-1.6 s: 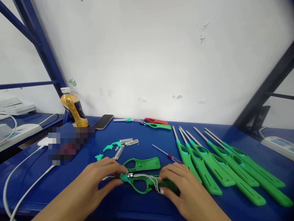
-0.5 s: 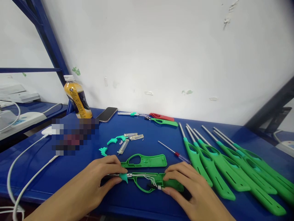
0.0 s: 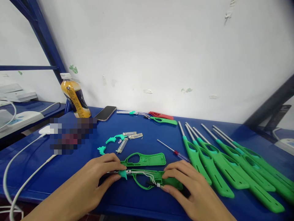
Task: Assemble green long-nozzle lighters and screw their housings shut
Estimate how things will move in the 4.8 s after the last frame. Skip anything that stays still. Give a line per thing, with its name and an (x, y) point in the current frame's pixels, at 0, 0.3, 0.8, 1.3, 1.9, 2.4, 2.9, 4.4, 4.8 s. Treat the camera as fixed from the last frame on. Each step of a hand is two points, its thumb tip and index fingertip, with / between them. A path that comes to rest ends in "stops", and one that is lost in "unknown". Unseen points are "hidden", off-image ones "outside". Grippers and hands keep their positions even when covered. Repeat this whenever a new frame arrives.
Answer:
left hand: (120, 172)/(128, 168) (123, 173)/(129, 169) (121, 176)/(128, 166) (119, 176)/(128, 169) (121, 172)/(132, 176) (122, 173)/(135, 177) (125, 170)/(131, 181) unknown

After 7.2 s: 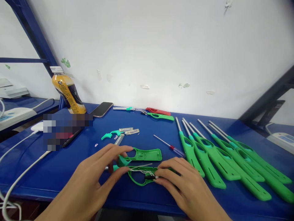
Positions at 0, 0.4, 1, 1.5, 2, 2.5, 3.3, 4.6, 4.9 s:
teal plastic trigger: (122, 160) (134, 174) (140, 175) (140, 176) (140, 177) (141, 175) (144, 176) (146, 172) (146, 171)
left hand: (128, 161)/(131, 154) (142, 172)/(138, 173) (131, 177)/(139, 188) (132, 179)/(144, 180) (130, 170)/(140, 177) (122, 170)/(138, 172) (128, 170)/(141, 175) (133, 165)/(146, 167) (134, 164)/(146, 165)

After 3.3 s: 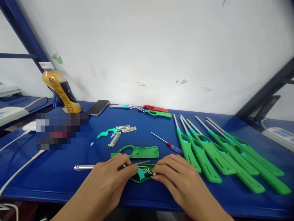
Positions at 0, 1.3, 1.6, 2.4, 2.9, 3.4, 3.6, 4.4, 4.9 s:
left hand: (124, 168)/(138, 173) (129, 163)/(142, 164) (130, 162)/(142, 163) (134, 167)/(143, 167) (139, 169)/(145, 166) (137, 170)/(145, 167) stops
right hand: (155, 173)/(153, 175) (155, 170)/(153, 173) (155, 170)/(153, 173) (156, 169)/(153, 173) (156, 168)/(152, 174) (155, 165)/(154, 173) (155, 166)/(155, 175) (153, 168)/(151, 172) (153, 170)/(151, 173)

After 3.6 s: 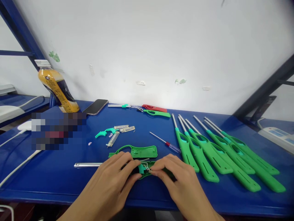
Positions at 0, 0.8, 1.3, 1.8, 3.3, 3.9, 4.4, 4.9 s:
left hand: (136, 170)/(143, 167) (134, 170)/(142, 167) (135, 172)/(142, 168) (135, 171)/(143, 167) (135, 170)/(142, 172) (138, 171)/(142, 172) (141, 172)/(145, 168) (142, 172)/(146, 167)
right hand: (154, 166)/(153, 175) (152, 168)/(149, 172) (151, 170)/(149, 173) (150, 170)/(148, 172) (150, 171)/(143, 169) (153, 171)/(147, 175) (154, 170)/(151, 177) (155, 169)/(153, 177)

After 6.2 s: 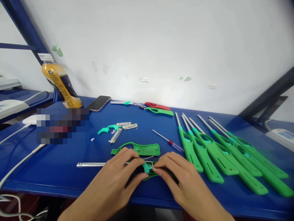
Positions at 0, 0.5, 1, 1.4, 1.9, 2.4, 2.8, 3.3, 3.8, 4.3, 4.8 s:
left hand: (144, 171)/(146, 168) (145, 170)/(146, 169) (143, 171)/(145, 172) (137, 169)/(148, 168) (128, 161)/(133, 168) (125, 163)/(134, 169) (124, 165)/(136, 167) (117, 167)/(133, 167) (116, 168)/(132, 164) (114, 172)/(130, 168) (122, 164)/(131, 167)
right hand: (158, 167)/(155, 174) (157, 167)/(154, 175) (156, 169)/(153, 178) (157, 169)/(153, 178) (156, 170)/(153, 177) (150, 175)/(144, 161) (152, 169)/(144, 164) (153, 169)/(145, 165) (153, 169)/(145, 165) (154, 170)/(144, 167) (156, 172)/(146, 170)

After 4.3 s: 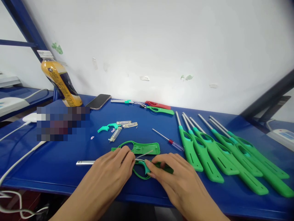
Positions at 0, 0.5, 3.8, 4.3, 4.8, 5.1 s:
metal nozzle tube with teal collar and wires: (117, 162) (117, 162) hidden (115, 170) (112, 168) (111, 170)
green lighter housing half: (151, 168) (151, 169) hidden (149, 174) stops
left hand: (113, 170)/(130, 167) (122, 162)/(130, 166) unknown

